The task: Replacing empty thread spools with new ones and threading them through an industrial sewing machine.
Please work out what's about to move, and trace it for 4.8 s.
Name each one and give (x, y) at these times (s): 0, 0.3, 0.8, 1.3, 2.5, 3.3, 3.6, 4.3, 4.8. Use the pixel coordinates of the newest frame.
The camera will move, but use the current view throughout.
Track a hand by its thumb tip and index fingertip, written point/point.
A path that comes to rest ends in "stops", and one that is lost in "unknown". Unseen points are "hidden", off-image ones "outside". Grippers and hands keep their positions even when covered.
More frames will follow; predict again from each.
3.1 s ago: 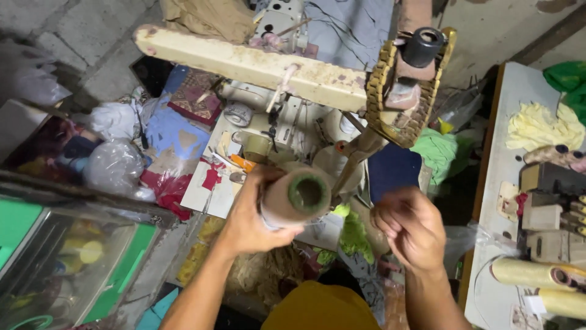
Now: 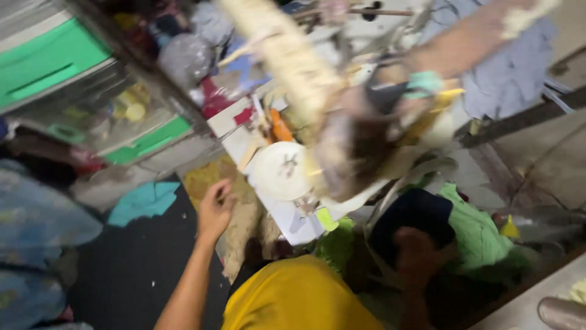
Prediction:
pale lavender thread cone: hidden (257, 180) (203, 151) (206, 133) (209, 133) (237, 128) (277, 144) (279, 151) (279, 151)
left hand: (235, 196)/(229, 181) (268, 194)/(255, 161) (205, 144)/(209, 140) (195, 138)/(225, 133) (216, 124)/(230, 138) (208, 129)/(253, 123) (254, 146)/(298, 137) (230, 130)/(263, 111) (190, 99)/(192, 107)
right hand: (406, 244)/(412, 236) (285, 253)/(285, 252) (198, 171)/(197, 168) (213, 165)/(228, 152) (236, 164)/(234, 161) (253, 194)/(258, 188) (250, 183)/(253, 176) (241, 154)/(243, 146) (243, 123)/(251, 113)

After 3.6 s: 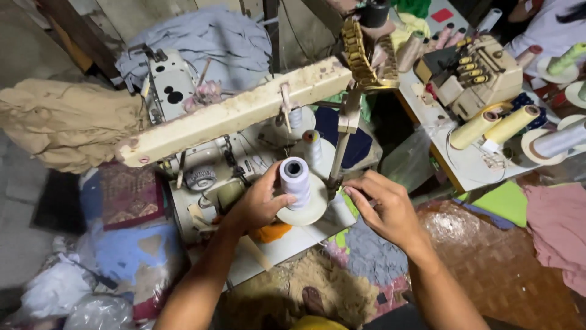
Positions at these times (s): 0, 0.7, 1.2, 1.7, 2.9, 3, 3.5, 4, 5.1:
left hand: (298, 197)/(297, 161) (290, 204)/(285, 168) (274, 215)/(283, 214) (301, 184)/(312, 185) (319, 194)/(320, 192) (320, 196)/(321, 195) (309, 191)/(306, 192) (296, 190)/(307, 188) (313, 173)/(318, 174)
right hand: (348, 186)/(341, 184) (328, 183)/(320, 182) (312, 167)/(305, 159) (314, 173)/(305, 172) (343, 178)/(326, 192) (343, 181)/(326, 194) (341, 199)/(340, 178) (328, 188)/(322, 181) (324, 170)/(318, 180)

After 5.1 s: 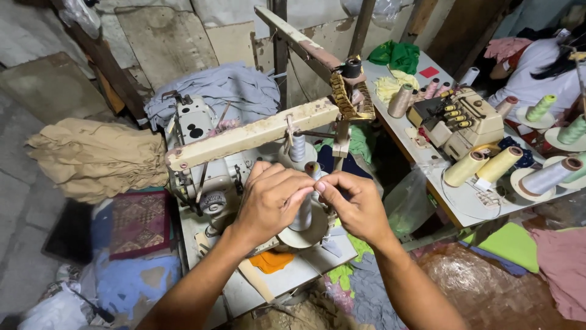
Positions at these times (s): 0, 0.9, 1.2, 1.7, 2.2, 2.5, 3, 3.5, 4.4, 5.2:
left hand: (311, 185)/(315, 187) (306, 180)/(310, 182) (306, 175)/(309, 180) (302, 174)/(304, 176) (303, 177)/(307, 179) (301, 176)/(304, 181) (301, 178)/(305, 181) (301, 176)/(304, 178) (306, 182)/(307, 180) (303, 179)/(305, 182)
right hand: (320, 183)/(315, 192) (317, 175)/(314, 190) (314, 178)/(308, 191) (313, 184)/(312, 175) (316, 174)/(313, 172) (313, 172)/(307, 173) (307, 179)/(300, 170) (312, 187)/(314, 172) (312, 180)/(309, 184) (312, 178)/(306, 177)

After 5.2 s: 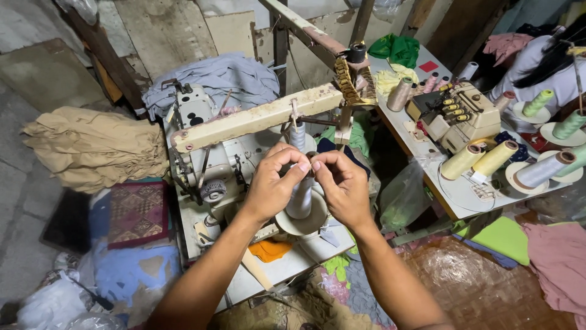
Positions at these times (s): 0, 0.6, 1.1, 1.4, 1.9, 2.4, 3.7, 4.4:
left hand: (307, 164)/(309, 167) (310, 159)/(315, 163) (309, 167)/(305, 171) (307, 165)/(309, 167) (297, 158)/(299, 162) (296, 172)/(297, 178) (288, 177)/(291, 176) (290, 172)/(292, 171)
right hand: (317, 162)/(311, 162) (318, 164)/(313, 161) (319, 164)/(315, 168) (329, 165)/(322, 171) (344, 179)/(340, 187) (348, 164)/(348, 168) (343, 174)/(345, 174) (304, 194)/(302, 189)

